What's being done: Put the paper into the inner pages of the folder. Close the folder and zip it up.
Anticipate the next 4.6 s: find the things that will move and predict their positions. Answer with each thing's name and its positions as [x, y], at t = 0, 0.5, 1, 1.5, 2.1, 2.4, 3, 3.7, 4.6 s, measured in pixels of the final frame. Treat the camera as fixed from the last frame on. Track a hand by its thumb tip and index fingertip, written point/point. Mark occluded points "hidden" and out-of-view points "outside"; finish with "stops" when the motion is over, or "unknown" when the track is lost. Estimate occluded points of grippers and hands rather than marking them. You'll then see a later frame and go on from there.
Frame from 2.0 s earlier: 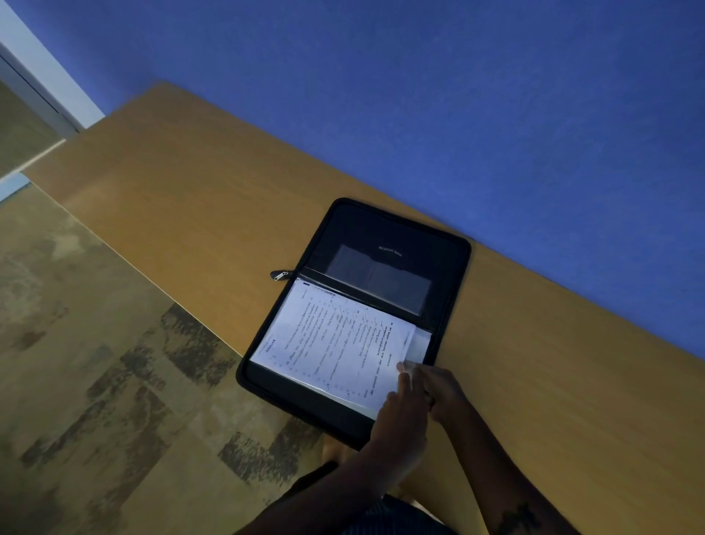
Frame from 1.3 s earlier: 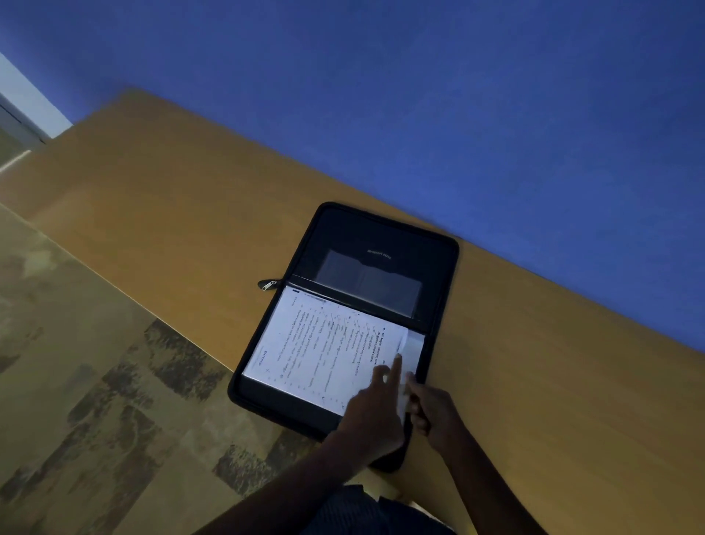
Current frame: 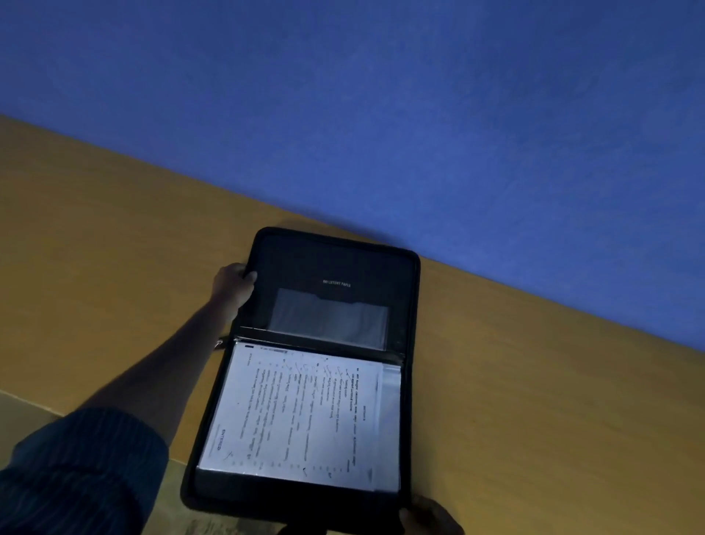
black zip portfolio folder: hidden [326, 371] [340, 380] [337, 380] [340, 378] [344, 382] [425, 394] [414, 375] [413, 376]
printed white paper: hidden [350, 415] [394, 390] [396, 383] [397, 382] [397, 383] [437, 406] hidden hidden

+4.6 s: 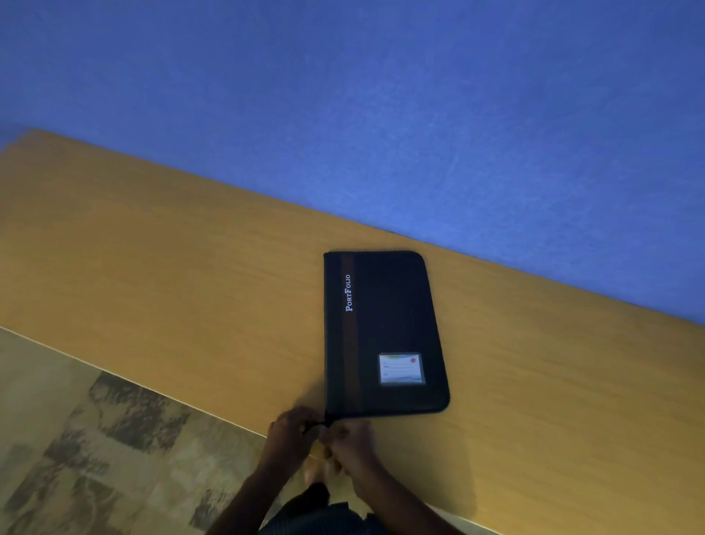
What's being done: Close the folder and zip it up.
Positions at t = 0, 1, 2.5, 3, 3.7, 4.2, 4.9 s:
black zip portfolio folder: [382, 333] [382, 335] [382, 332] [383, 333] [382, 333] [377, 336] [356, 335]
left hand: [319, 433]/[321, 425] [319, 431]/[321, 424] [364, 421]/[372, 375] [352, 422]/[369, 378] [347, 425]/[367, 381] [330, 422]/[355, 382] unknown
right hand: [321, 434]/[325, 446] [337, 424]/[343, 434] [390, 429]/[391, 431] [389, 431]/[390, 436] [457, 408]/[453, 404] [446, 344]/[443, 352] [443, 296]/[440, 301]

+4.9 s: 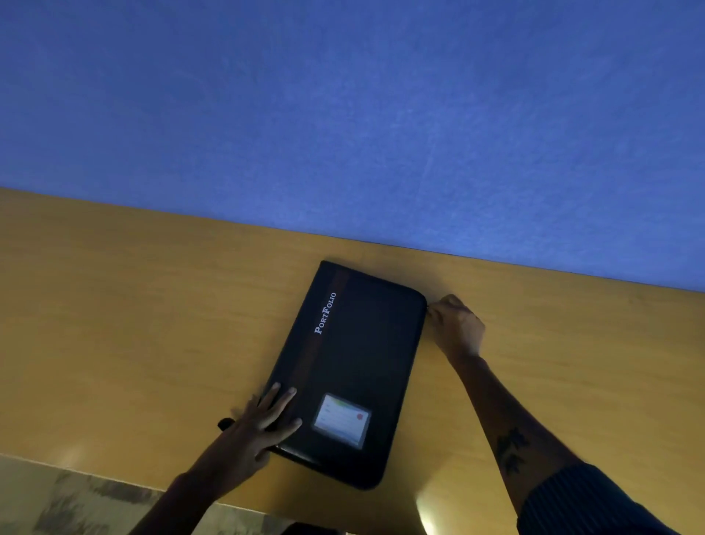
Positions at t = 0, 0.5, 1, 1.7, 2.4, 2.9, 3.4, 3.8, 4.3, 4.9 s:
black zip portfolio folder: [345, 370] [342, 369] [344, 373] [344, 378] [339, 376] [341, 376] [346, 374] [346, 375] [276, 345] [214, 309]
right hand: [435, 311]/[432, 317] [436, 315]/[432, 314] [443, 318]/[440, 321] [411, 289]/[406, 290] [355, 261]/[350, 265] [372, 271]/[362, 272] [407, 384]/[431, 365] [391, 409]/[410, 392] [331, 351]/[332, 330] [265, 309]/[255, 295]

